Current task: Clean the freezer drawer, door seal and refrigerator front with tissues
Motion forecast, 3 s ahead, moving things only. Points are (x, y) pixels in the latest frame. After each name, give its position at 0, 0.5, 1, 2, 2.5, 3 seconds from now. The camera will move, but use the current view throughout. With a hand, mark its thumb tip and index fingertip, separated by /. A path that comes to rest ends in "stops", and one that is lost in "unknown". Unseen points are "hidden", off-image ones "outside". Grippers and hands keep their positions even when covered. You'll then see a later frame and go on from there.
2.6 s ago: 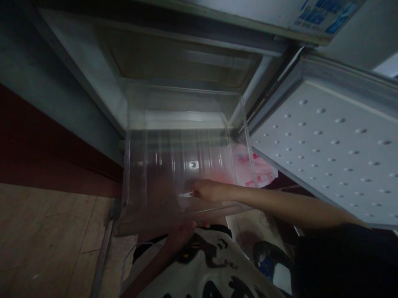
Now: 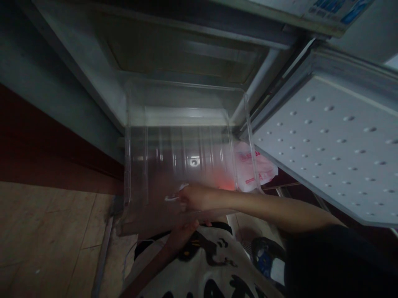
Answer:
white tissue: (178, 194) (188, 196) (212, 190) (216, 190) (191, 193) (201, 197)
right hand: (177, 205)/(176, 211) (193, 203)/(184, 210) (217, 191)/(214, 195) (225, 193)/(221, 199) (194, 208)/(192, 207) (210, 205)/(202, 210)

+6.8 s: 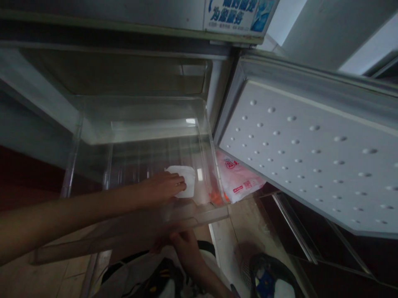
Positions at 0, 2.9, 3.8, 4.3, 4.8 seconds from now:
white tissue: (183, 180) (205, 196) (207, 197) (207, 192) (210, 196)
left hand: (175, 198)/(181, 193) (200, 202)/(210, 205) (202, 195)/(212, 201) (205, 198)/(212, 201) (205, 198)/(212, 201)
right hand: (167, 231)/(155, 242) (170, 236)/(164, 241) (175, 234)/(167, 242) (176, 231)/(169, 242) (176, 229)/(169, 241)

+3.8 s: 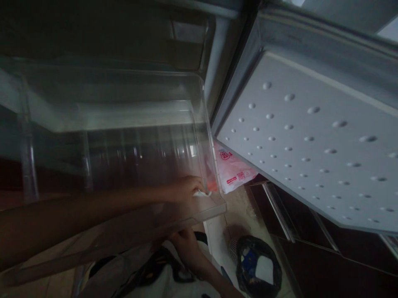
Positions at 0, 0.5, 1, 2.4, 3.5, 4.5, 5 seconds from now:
white tissue: (201, 192) (201, 187) (204, 190) (201, 181) (199, 185) (213, 197) (209, 194)
left hand: (196, 191)/(207, 197) (199, 193)/(206, 195) (199, 193)/(206, 195) (196, 181)/(202, 182) (203, 183)/(193, 188) (215, 196)/(203, 203) (208, 185)/(200, 195)
right hand: (165, 235)/(157, 245) (167, 233)/(159, 245) (167, 232)/(159, 245) (171, 228)/(165, 245) (171, 230)/(166, 244) stops

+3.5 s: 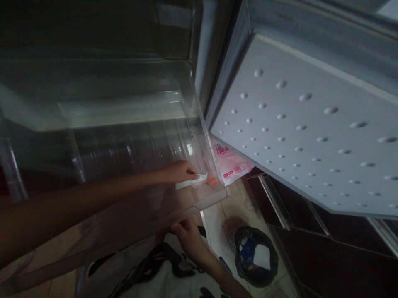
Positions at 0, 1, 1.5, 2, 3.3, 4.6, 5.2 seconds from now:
white tissue: (195, 180) (208, 190) (204, 187) (203, 183) (206, 187) (202, 182) (204, 193)
left hand: (198, 178)/(188, 183) (210, 190)/(199, 197) (203, 179)/(195, 190) (201, 182)/(196, 190) (203, 184)/(199, 195) (198, 185)/(195, 190) (202, 191)/(195, 200)

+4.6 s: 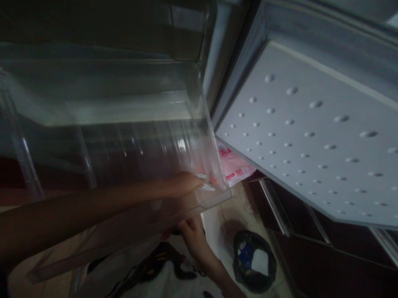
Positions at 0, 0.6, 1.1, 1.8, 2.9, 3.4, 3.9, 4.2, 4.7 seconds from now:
white tissue: (205, 184) (208, 194) (205, 195) (202, 197) (197, 189) (200, 190) stops
left hand: (201, 186)/(198, 191) (205, 192)/(198, 201) unknown
right hand: (175, 222)/(169, 240) (170, 228)/(163, 238) (171, 225)/(165, 235) (169, 225)/(161, 235) (170, 225)/(162, 234) (171, 225)/(163, 236) (170, 223)/(163, 231) (171, 224)/(164, 234) (169, 223)/(160, 235)

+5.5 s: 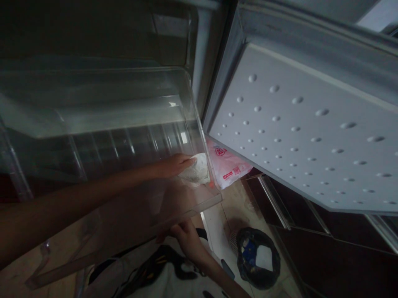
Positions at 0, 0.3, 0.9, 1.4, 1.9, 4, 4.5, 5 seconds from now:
white tissue: (199, 178) (199, 173) (202, 190) (201, 191) (202, 177) hidden (200, 176) hidden

